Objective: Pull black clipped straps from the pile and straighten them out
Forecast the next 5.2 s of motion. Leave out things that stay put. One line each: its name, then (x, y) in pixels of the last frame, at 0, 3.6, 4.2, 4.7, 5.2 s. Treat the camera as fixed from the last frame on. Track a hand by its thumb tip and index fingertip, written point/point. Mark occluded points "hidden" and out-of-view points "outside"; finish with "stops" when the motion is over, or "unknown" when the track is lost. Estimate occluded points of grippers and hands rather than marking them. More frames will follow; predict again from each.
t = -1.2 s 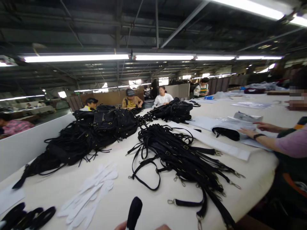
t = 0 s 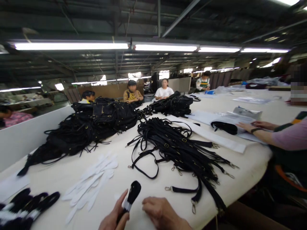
long black strap with metal clips: (146, 153) (135, 205) (142, 212) (149, 218) (147, 173)
left hand: (126, 210)/(125, 189) outside (134, 220)/(139, 213) (136, 225)/(144, 207) (100, 175)/(105, 171)
right hand: (148, 211)/(144, 211) (150, 186)/(143, 183) (155, 209)/(148, 204) (166, 211)/(153, 204) (202, 167)/(199, 159)

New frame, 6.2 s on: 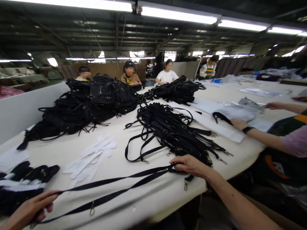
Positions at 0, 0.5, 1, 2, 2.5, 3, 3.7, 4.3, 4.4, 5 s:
long black strap with metal clips: (118, 180) (120, 187) (138, 179) (137, 175) (154, 166) (143, 168) (136, 173) (123, 182) (121, 184) (112, 199)
right hand: (177, 168)/(171, 166) (171, 169)/(168, 170) (163, 170)/(157, 170) (159, 159)/(160, 162) (164, 155)/(163, 156) (164, 155)/(164, 156) (165, 156)/(161, 156) (138, 176)/(136, 176) stops

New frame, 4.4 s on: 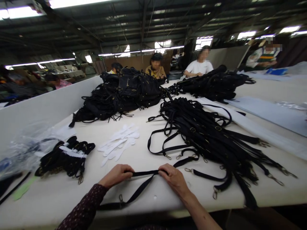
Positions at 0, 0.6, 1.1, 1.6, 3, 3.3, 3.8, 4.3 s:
long black strap with metal clips: (144, 173) (136, 184) (133, 172) (133, 169) (134, 164) (135, 163) (134, 163) (133, 168)
left hand: (131, 174)/(134, 174) (113, 217)/(117, 212) (103, 186)/(101, 188) (100, 178)/(98, 185) (101, 177)/(103, 171) (102, 168)/(106, 172) (98, 166)/(106, 169) (100, 173)/(100, 173)
right hand: (160, 170)/(159, 171) (159, 168)/(158, 169) (162, 163)/(161, 164) stops

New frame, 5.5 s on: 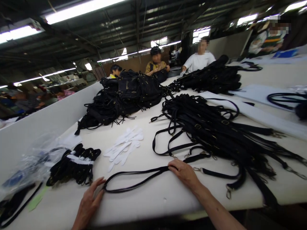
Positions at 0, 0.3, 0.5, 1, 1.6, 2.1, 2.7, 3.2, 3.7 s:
long black strap with metal clips: (144, 172) (153, 174) (156, 174) (167, 180) (172, 178) (163, 166) (161, 170) (159, 171) (147, 175)
left hand: (103, 190)/(103, 180) (136, 186)/(136, 170) (140, 179)/(141, 175) (162, 183)/(163, 178) (161, 181)/(162, 179) (156, 168)/(158, 168) (157, 170)/(160, 169) (157, 183)/(157, 178) (126, 185)/(128, 186)
right hand: (171, 166)/(169, 167) (171, 168)/(169, 169) (174, 170)/(170, 170) (175, 179)/(171, 178) (219, 164)/(210, 162) (178, 173)/(171, 168) (175, 170)/(170, 166) (173, 168)/(169, 171) (173, 169)/(173, 169)

